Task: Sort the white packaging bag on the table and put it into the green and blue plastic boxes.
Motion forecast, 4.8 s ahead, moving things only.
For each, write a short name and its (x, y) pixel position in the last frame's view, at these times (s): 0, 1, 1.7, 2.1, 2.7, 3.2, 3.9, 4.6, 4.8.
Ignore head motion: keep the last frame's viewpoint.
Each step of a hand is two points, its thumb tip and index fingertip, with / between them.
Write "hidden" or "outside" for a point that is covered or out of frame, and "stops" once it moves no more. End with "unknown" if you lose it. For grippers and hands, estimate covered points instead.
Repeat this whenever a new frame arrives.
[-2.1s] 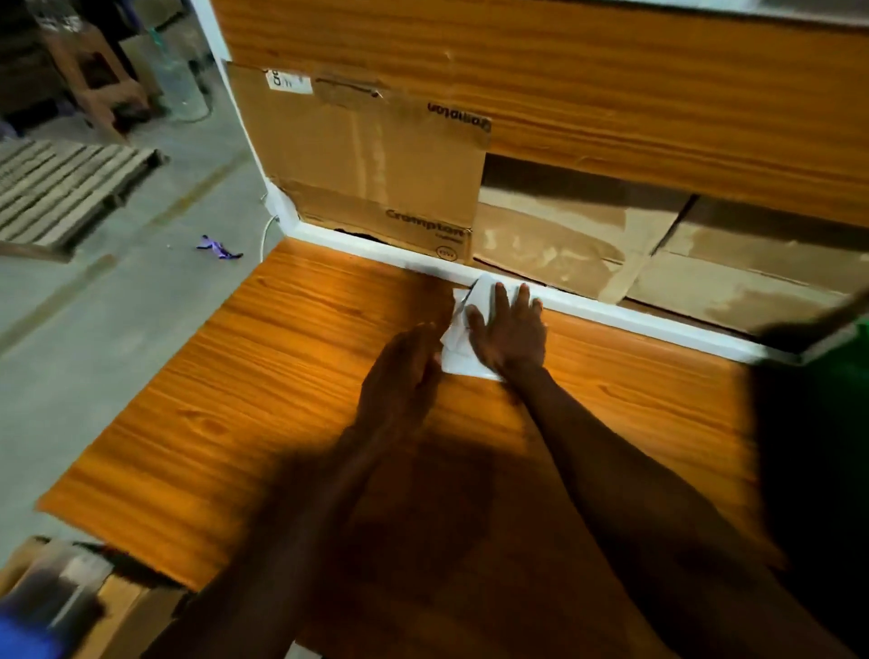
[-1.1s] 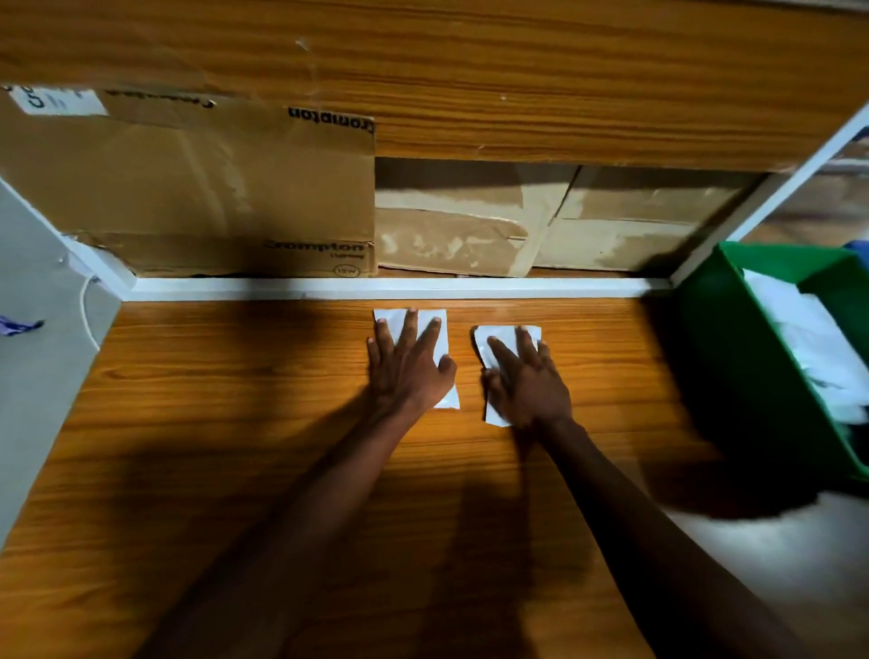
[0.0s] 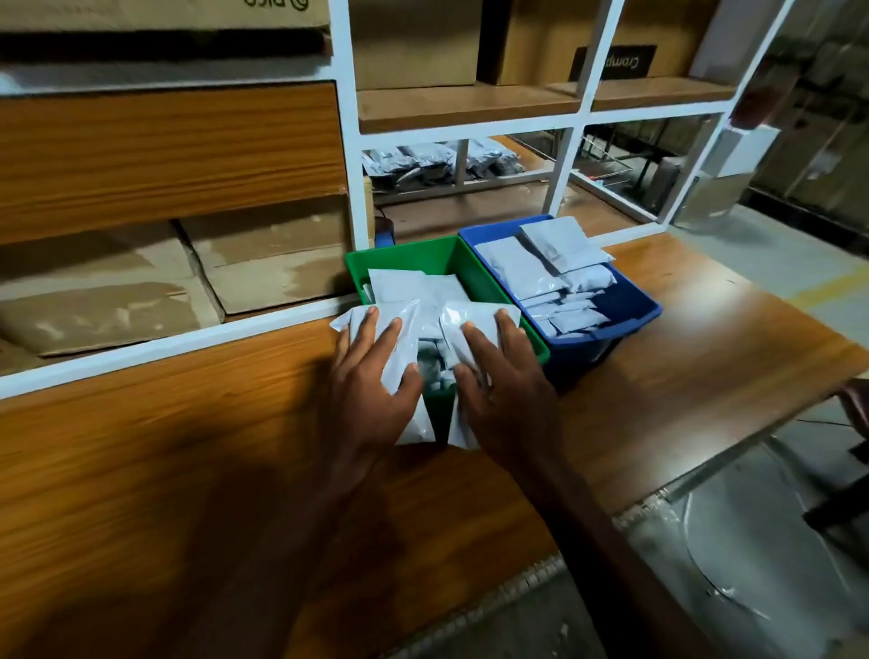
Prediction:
white packaging bag: (386, 367) (375, 278) (394, 310) (398, 305) (387, 303) stops
white packaging bag: (481, 370) (443, 296) (455, 294) stops
blue plastic box: (559, 288) (559, 288) (559, 288) (559, 288) (559, 288) (556, 293) (598, 275) (724, 243) (727, 239)
left hand: (411, 363)/(396, 319) (405, 274)/(385, 244) (427, 296)/(407, 272) (434, 288)/(412, 267) (588, 307)/(547, 282) (545, 283)/(499, 273) (568, 263)/(536, 273) (699, 233)/(693, 234) (699, 227)/(692, 232)
right hand: (461, 366)/(467, 325) (434, 284)/(437, 270) (495, 331)/(491, 321) (494, 331)/(492, 320) (597, 303)/(592, 286) (605, 273)/(606, 265) (651, 254)/(644, 268) (774, 226)/(766, 233) (776, 223)/(769, 229)

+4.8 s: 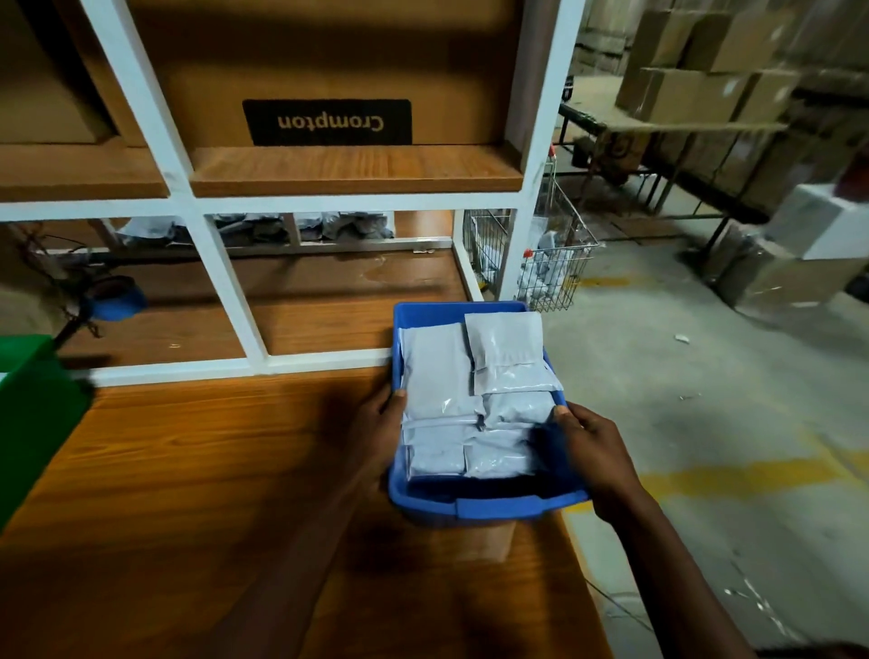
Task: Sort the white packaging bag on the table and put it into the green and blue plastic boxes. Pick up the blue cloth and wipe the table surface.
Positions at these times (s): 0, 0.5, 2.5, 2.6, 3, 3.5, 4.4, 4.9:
green plastic box: (30, 414) (30, 414) (352, 419) (353, 419) (368, 401) (368, 401) hidden hidden
left hand: (403, 391)/(412, 391) (312, 405)/(303, 374) (186, 399)/(216, 420) (188, 402)/(217, 425) (86, 454)/(101, 427) outside unknown
right hand: (560, 408)/(543, 416) (439, 380)/(448, 358) (352, 393)/(343, 400) (354, 390)/(346, 396) (164, 456)/(201, 424) outside unknown

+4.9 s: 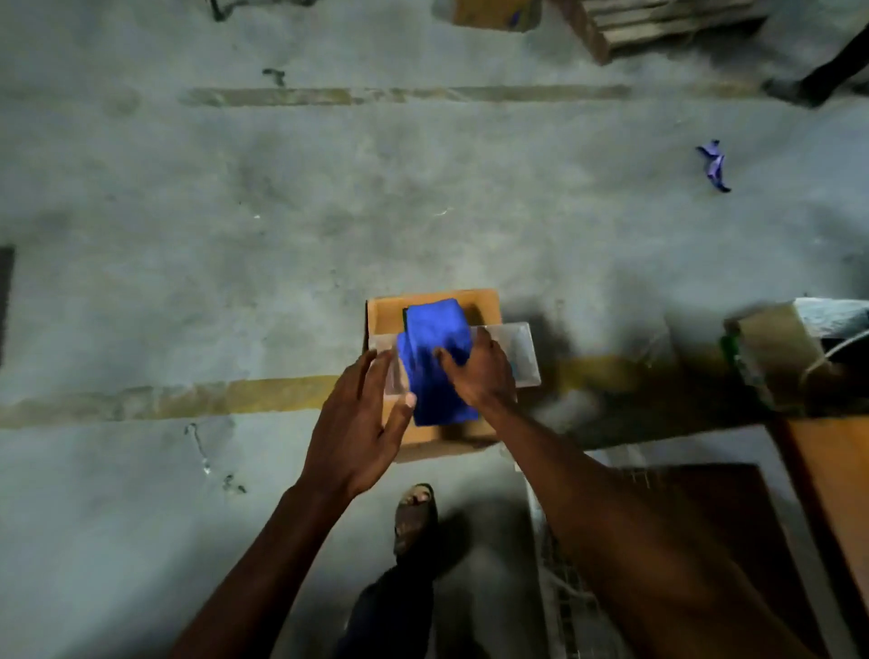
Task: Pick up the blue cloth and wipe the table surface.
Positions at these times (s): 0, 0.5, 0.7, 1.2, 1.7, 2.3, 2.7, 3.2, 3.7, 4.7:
blue cloth: (437, 360) (482, 354) (612, 392) outside outside outside outside outside outside hidden
left hand: (407, 395)/(387, 353) (418, 350)/(402, 310) (528, 369)/(502, 308) outside outside outside outside outside outside outside
right hand: (436, 349)/(471, 340) (481, 331)/(509, 327) (634, 355)/(688, 345) outside outside outside outside outside outside unknown

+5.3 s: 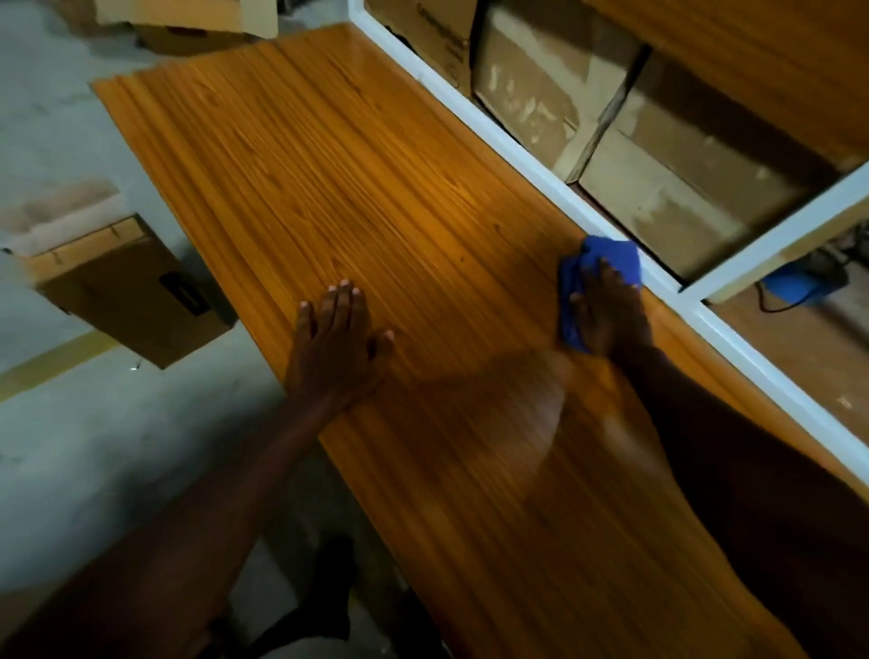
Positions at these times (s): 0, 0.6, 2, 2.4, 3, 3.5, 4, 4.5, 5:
blue cloth: (600, 292) (429, 526) outside outside outside outside outside outside (398, 457)
left hand: (386, 334)/(354, 293) (394, 345)/(358, 300) (622, 603)/(600, 517) (638, 598)/(626, 517) (646, 622)/(631, 532) outside outside (519, 588)/(491, 502) (371, 356)/(347, 305)
right hand: (573, 293)/(588, 277) (400, 550)/(412, 486) outside/(701, 649) (849, 534)/outside outside outside outside outside (358, 468)/(392, 416)

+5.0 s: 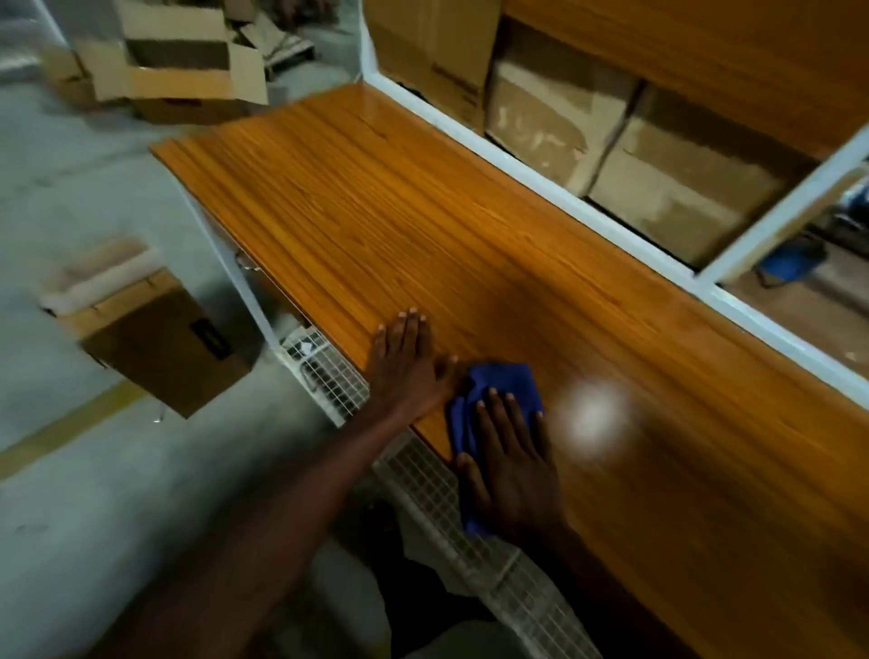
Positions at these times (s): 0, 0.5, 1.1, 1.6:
blue cloth: (494, 438) (342, 267) (192, 157) (78, 191)
left hand: (453, 354)/(419, 314) (297, 216)/(267, 197) (166, 138)/(150, 132) outside
right hand: (463, 450)/(480, 404) (318, 281)/(327, 251) (172, 167)/(184, 149) (76, 200)/(72, 190)

